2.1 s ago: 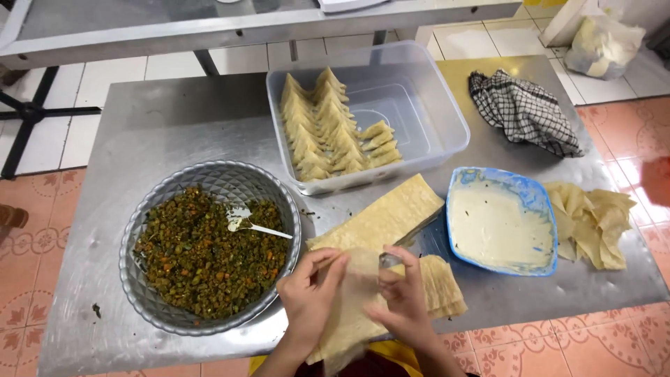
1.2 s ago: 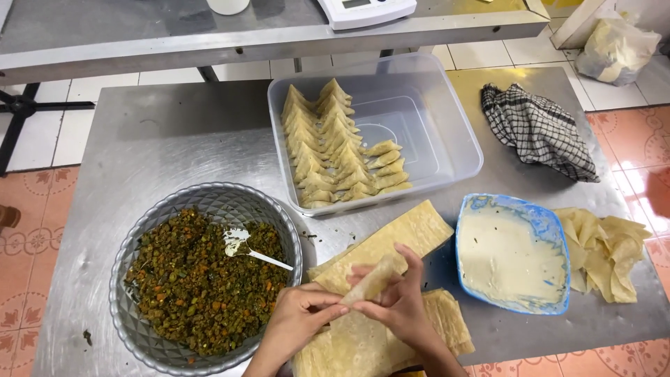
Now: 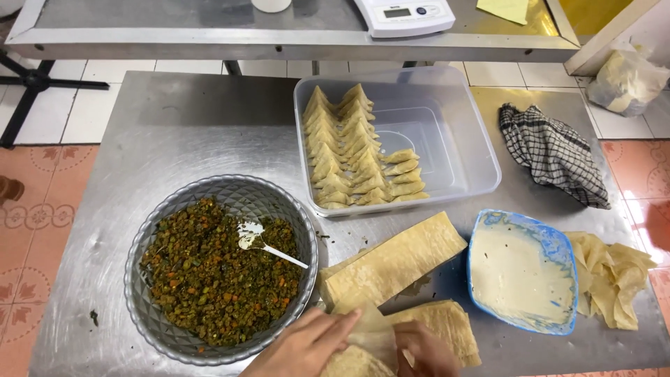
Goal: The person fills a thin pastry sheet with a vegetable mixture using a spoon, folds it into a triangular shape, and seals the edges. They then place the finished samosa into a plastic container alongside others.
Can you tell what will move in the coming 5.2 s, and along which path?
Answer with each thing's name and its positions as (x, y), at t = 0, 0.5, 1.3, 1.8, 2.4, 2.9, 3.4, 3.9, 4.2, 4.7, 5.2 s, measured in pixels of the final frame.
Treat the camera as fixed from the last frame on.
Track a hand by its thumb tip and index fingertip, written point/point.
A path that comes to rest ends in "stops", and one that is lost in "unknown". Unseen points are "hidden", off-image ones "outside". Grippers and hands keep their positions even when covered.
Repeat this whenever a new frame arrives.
thin pastry sheet folded into a samosa: (368, 333) (325, 361) (316, 339) (291, 366) (249, 351) (133, 343) (168, 320) (183, 297) (214, 276) (211, 288) (248, 279)
white plastic spoon: (267, 248) (267, 248) (267, 248) (267, 248) (269, 250) (234, 230) (264, 246) (261, 239) (224, 255) (273, 264) (312, 256)
left hand: (349, 356)/(360, 318) outside/(292, 368) (269, 371)/(290, 326) outside outside/(273, 349) (212, 351)/(220, 320) (217, 322)/(213, 298) (213, 304)/(202, 283) (237, 295)/(229, 289) (231, 310)/(231, 295) (225, 326)/(215, 290)
right hand: (385, 347)/(389, 347) (355, 344)/(351, 334) (373, 331)/(377, 337) (328, 349)/(324, 333) (286, 266)/(271, 242) (260, 235)/(231, 228) (292, 239)/(260, 232) (283, 230)/(262, 222) (279, 247)/(233, 253) (288, 265)/(281, 254) (260, 296)/(252, 276)

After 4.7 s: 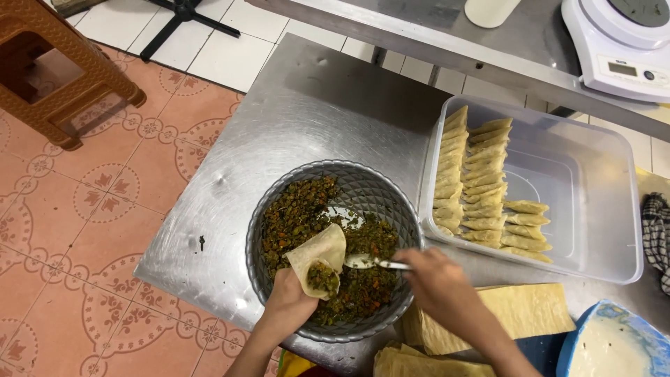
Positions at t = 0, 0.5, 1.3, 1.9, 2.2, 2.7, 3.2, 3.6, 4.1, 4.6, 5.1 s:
thin pastry sheet folded into a samosa: (318, 263) (363, 272) (376, 273) (385, 266) (393, 274) (395, 292) (408, 297) (408, 304) (431, 308) (479, 343) (499, 369)
left hand: (331, 291)/(334, 276) (344, 310)/(337, 271) (370, 304)/(355, 285) (376, 287)/(369, 265) (385, 293)/(389, 282) (374, 317)/(386, 310) (407, 332)/(406, 315) (410, 348)/(426, 345) (445, 356)/(431, 334) (458, 355)/(474, 346) outside
right hand: (404, 274)/(397, 260) (374, 294)/(365, 269) (377, 287)/(375, 269) (385, 289)/(390, 262) (393, 295)/(401, 264) (432, 314)/(435, 254) (421, 325)/(437, 279) (427, 325)/(450, 284) (445, 342)/(484, 300) (481, 338)/(502, 303) outside/(511, 318)

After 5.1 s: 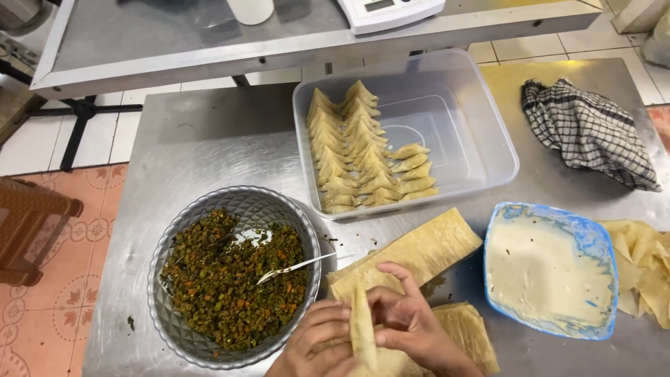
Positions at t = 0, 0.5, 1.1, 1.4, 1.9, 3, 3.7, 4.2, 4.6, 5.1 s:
thin pastry sheet folded into a samosa: (362, 325) (394, 300) (415, 322) (422, 327) (388, 283) (387, 315) (377, 296) (390, 331) (399, 341) (393, 339)
left hand: (366, 361)/(361, 338) (378, 326)/(370, 283) (397, 328)/(405, 302) (408, 344)/(417, 303) (397, 302)/(384, 271) (386, 340)/(397, 292) (376, 310)/(375, 282) (381, 346)/(384, 312) (387, 350)/(392, 325) (381, 340)/(381, 332)
right hand: (376, 334)/(378, 269) (392, 324)/(417, 281) (419, 333)/(432, 315) (428, 339)/(432, 304) (512, 278)/(508, 276) (441, 330)/(406, 311) (402, 313)/(423, 287) (405, 314)/(411, 316) (414, 318)/(421, 320) (407, 322)/(423, 324)

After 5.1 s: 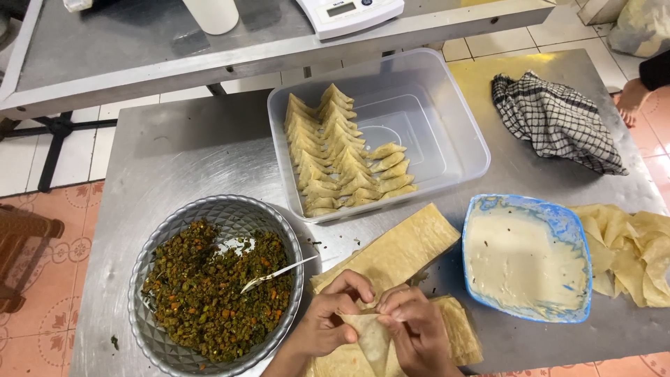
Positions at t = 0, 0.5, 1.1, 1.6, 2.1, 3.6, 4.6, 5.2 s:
thin pastry sheet folded into a samosa: (370, 334) (370, 315) (362, 304) (354, 300) (355, 306) (392, 277) stops
folded triangular samosa: hidden hidden hidden hidden (317, 185) (320, 161) (289, 146) (294, 139)
left hand: (356, 335)/(358, 329) (361, 300)/(362, 290) (378, 326)/(373, 283) (364, 313)/(364, 283) (350, 297)/(350, 290) (298, 173)/(320, 167) (281, 145)/(272, 145) (291, 171)/(305, 155)
right hand: (383, 317)/(397, 317) (385, 317)/(391, 304) (374, 316)/(366, 296) (387, 317)/(398, 312) (381, 310)/(389, 302) (392, 280)/(406, 257) stops

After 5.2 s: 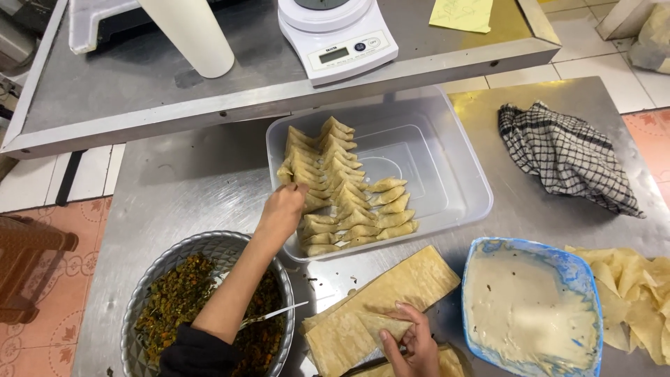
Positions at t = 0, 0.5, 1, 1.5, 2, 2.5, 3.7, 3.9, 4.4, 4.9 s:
folded triangular samosa: (312, 203) (286, 189) (277, 147) (278, 152) stops
folded triangular samosa: (320, 219) (320, 219) (320, 219) (320, 219) (324, 218) (319, 210) (321, 206) (316, 187) (314, 188) (314, 173)
left hand: (286, 208)/(301, 192) (274, 180)/(279, 176) (261, 137)/(265, 139) (281, 174)/(298, 163) (295, 229)/(318, 226) (295, 217)/(319, 212) (309, 224)/(312, 221) (317, 199)/(312, 187) (308, 195)/(307, 185) (293, 180)/(304, 183)

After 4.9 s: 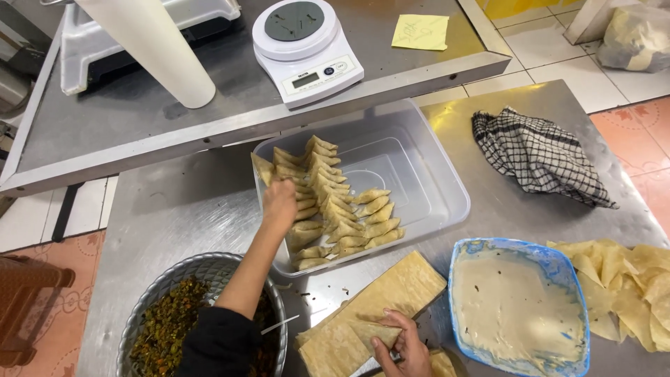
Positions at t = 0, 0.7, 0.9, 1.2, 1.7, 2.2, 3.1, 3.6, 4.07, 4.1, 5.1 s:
folded triangular samosa: (300, 190) (299, 197) (301, 207) (301, 207) (301, 207) (301, 207) hidden hidden hidden hidden hidden
folded triangular samosa: (305, 238) (305, 238) (305, 238) (305, 238) (311, 241) (304, 237) (309, 225) (306, 225) (310, 214) stops
left hand: (280, 198)/(291, 200) (277, 206)/(298, 188) (309, 223)/(310, 206) (315, 253)/(313, 224) (279, 248)/(312, 240) (285, 227)/(298, 211) (284, 223)/(292, 230) (283, 214)/(286, 223) (278, 212)/(288, 214) (279, 213)/(289, 214) (282, 201)/(290, 200)

